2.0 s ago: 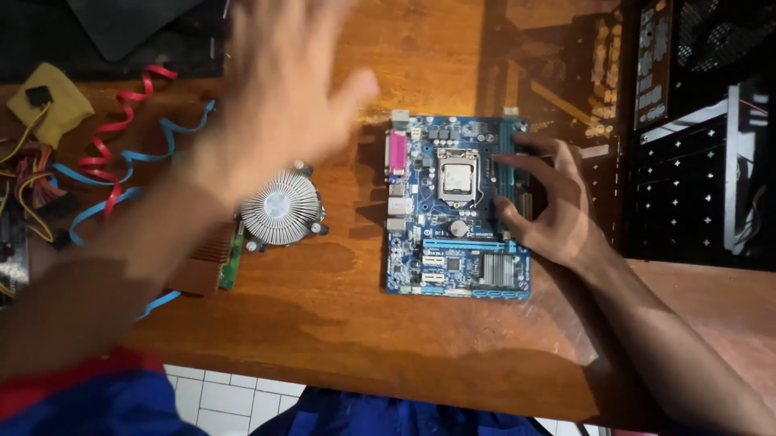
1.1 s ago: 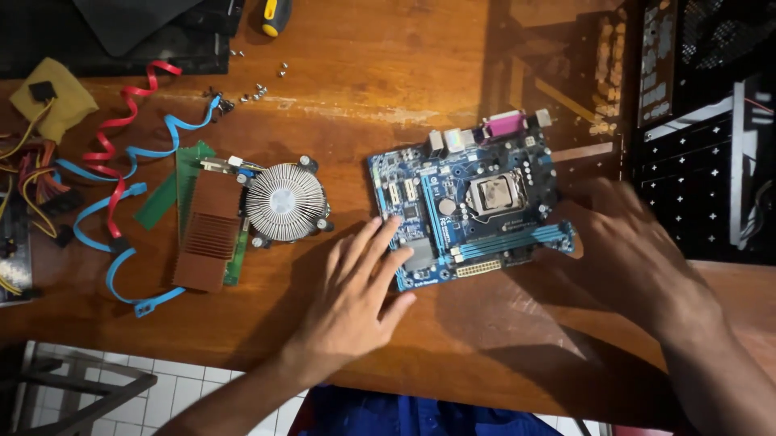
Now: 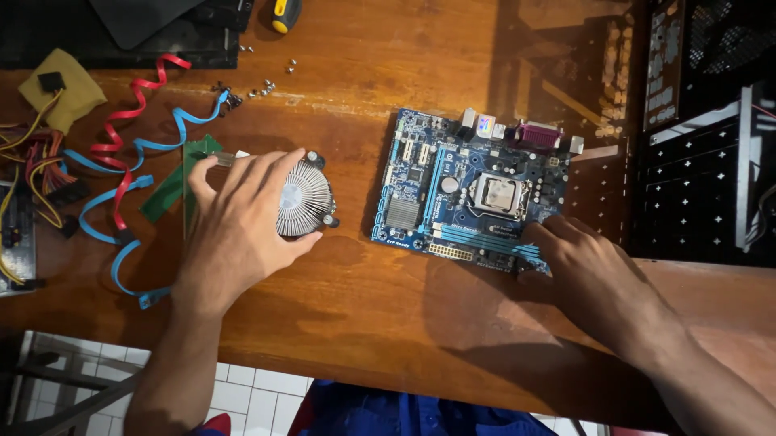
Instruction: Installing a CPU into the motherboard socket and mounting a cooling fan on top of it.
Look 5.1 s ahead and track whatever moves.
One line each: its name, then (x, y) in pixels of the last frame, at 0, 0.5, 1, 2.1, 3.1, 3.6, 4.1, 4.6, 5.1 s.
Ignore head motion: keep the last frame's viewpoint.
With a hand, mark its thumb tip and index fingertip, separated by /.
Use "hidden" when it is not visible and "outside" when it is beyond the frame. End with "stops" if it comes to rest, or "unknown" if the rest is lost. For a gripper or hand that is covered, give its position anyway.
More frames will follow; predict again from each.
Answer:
blue motherboard: (470, 191) (470, 191) (460, 200) (440, 222) stops
round CPU cooler with fan and heatsink: (295, 197) (297, 182) (372, 162) (461, 240) (495, 190) (488, 197) (486, 206) (472, 221) (457, 238)
left hand: (318, 238)/(300, 155) (329, 225)/(296, 132) (360, 197)/(388, 131) (414, 230)/(446, 248) (425, 223)/(422, 214) (430, 221)/(431, 212) (445, 268)/(459, 233) (465, 258)/(450, 251) (449, 261)/(443, 168)
right hand: (518, 284)/(523, 247) (529, 278)/(528, 250) (511, 295)/(511, 265) (474, 282)/(464, 180) (490, 252)/(496, 129) (465, 263)/(493, 132) (472, 263)/(501, 142) (467, 274)/(479, 165) (468, 276)/(466, 203)

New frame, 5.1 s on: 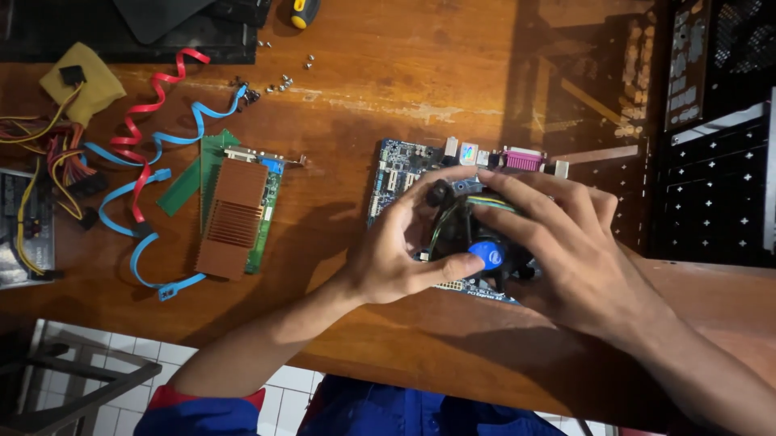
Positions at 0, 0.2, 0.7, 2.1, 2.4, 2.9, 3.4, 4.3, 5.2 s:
round CPU cooler with fan and heatsink: (480, 237) (474, 221) (485, 218) (584, 153) (609, 159) (531, 192) (481, 210) (481, 206) (495, 208)
left hand: (474, 260)/(466, 167) (460, 246)/(456, 167) (472, 280)/(455, 154) (443, 270)/(450, 189) (441, 270)/(444, 182) (454, 265)/(446, 161) (447, 271)/(445, 160) (446, 259)/(427, 219) (457, 245)/(460, 241)
right hand: (486, 275)/(488, 203) (491, 250)/(502, 185) (487, 273)/(505, 182) (560, 208)/(576, 113) (583, 230)/(624, 108) (538, 262)/(537, 148) (488, 268)/(477, 164) (479, 262)/(477, 162) (487, 272)/(496, 159)

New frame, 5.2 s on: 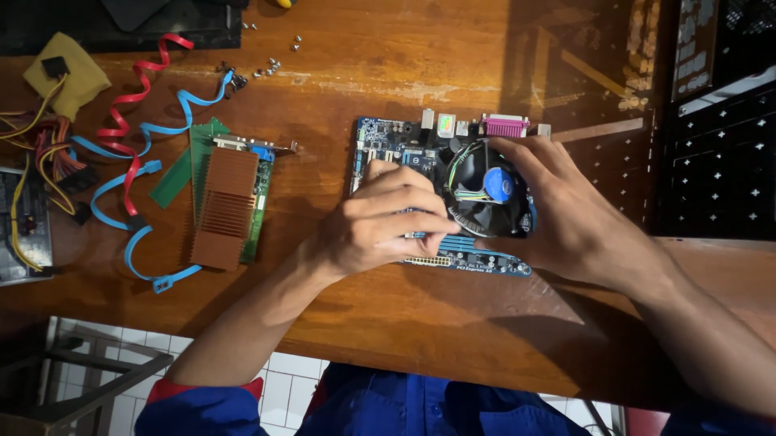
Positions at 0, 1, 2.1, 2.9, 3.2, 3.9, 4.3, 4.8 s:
round CPU cooler with fan and heatsink: (490, 189) (477, 238) (468, 230) (461, 226) (426, 178) (424, 169) (465, 200) (482, 178)
left hand: (451, 229)/(453, 224) (495, 283)/(478, 194) (485, 264)/(467, 188) (477, 261)/(455, 182) (442, 212)/(438, 170) (438, 198)/(431, 158) (450, 225)/(480, 195) (439, 222)/(432, 186)
right hand: (484, 256)/(491, 138) (466, 265)/(490, 205) (517, 190)/(521, 169) (508, 183)/(516, 176) (511, 212)/(521, 202) (471, 231)/(482, 203) (488, 267)/(456, 150) (485, 240)/(473, 126)

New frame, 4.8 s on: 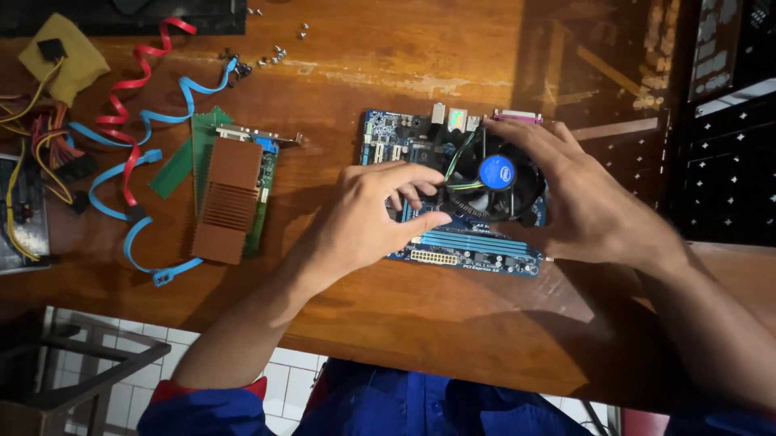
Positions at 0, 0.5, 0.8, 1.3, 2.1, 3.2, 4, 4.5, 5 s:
round CPU cooler with fan and heatsink: (492, 176) (485, 181) (486, 183) (488, 182) (486, 184) (492, 193) (494, 184) stops
left hand: (447, 220)/(441, 183) (452, 230)/(437, 209) (449, 228)/(439, 211) (448, 228)/(449, 210) (443, 231)/(446, 225) (453, 229)/(432, 196) (455, 221)/(440, 174) (458, 221)/(431, 155) (444, 154)/(397, 83)
right hand: (493, 240)/(486, 122) (485, 245)/(483, 136) (488, 242)/(483, 138) (487, 243)/(485, 138) (490, 242)/(487, 143) (524, 268)/(515, 241) (529, 236)/(530, 222) (526, 239)/(525, 222) (575, 145)/(569, 123)

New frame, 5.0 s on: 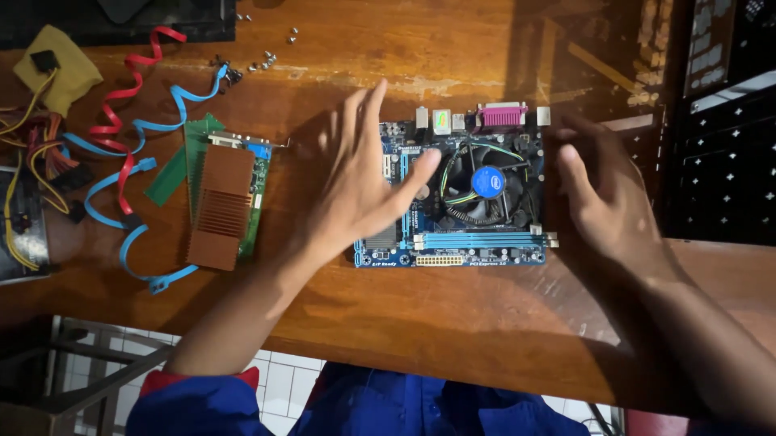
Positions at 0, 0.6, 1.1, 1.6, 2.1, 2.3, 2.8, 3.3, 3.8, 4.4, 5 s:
blue motherboard: (450, 191) (448, 209) (447, 211) (448, 229) (452, 230) (453, 229) (453, 232) (452, 230) (443, 235) (439, 228) (437, 208)
round CPU cooler with fan and heatsink: (485, 184) (485, 206) (485, 207) (486, 235) (490, 254) (489, 255) (490, 256) (489, 252) (478, 243) (476, 231) (471, 211)
left hand: (433, 158)/(386, 88) (451, 166)/(418, 140) (449, 176)/(420, 145) (455, 200)/(425, 155) (461, 222)/(428, 167) (461, 225)/(429, 172) (461, 227)/(428, 175) (450, 217)/(425, 174) (441, 211)/(403, 167) (441, 197)/(403, 164) (427, 177)/(387, 153)
right hand: (564, 146)/(560, 123) (533, 158)/(537, 143) (527, 174)/(530, 130) (539, 202)/(532, 155) (554, 242)/(530, 176) (550, 247)/(531, 180) (547, 249)/(532, 189) (543, 242)/(526, 179) (525, 220)/(509, 163) (522, 192)/(516, 139) (524, 259)/(526, 220)

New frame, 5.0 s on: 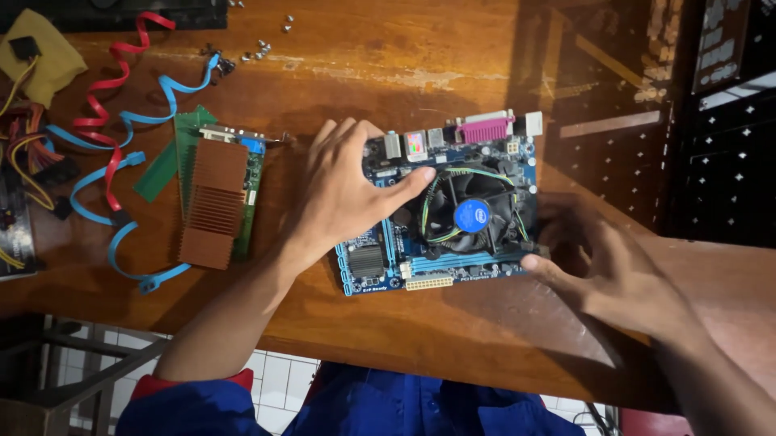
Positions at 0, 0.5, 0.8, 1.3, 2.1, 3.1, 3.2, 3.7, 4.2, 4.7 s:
blue motherboard: (436, 208) (436, 206) (434, 200) (451, 182) (459, 167) (452, 169) (446, 165) (442, 162) (453, 173) (450, 172)
round CPU cooler with fan and heatsink: (472, 212) (471, 197) (475, 191) (503, 158) (513, 146) (509, 141) (504, 136) (501, 140) (511, 145) (508, 143)
left hand: (427, 176)/(385, 149) (413, 160)/(383, 137) (387, 132)/(352, 170) (355, 107)/(371, 120) (426, 208)/(436, 169) (412, 204)/(413, 169) (405, 196)/(409, 166) (401, 205)/(387, 189) (411, 212)/(385, 199) (409, 210)/(386, 197)
right hand: (526, 261)/(528, 220) (523, 244)/(536, 192) (489, 270)/(496, 230) (485, 214)/(489, 204) (493, 201)/(495, 184) (500, 191)/(488, 176) (505, 204)/(481, 170) (502, 208)/(488, 196) (492, 213)/(485, 184) (492, 199)/(483, 189)

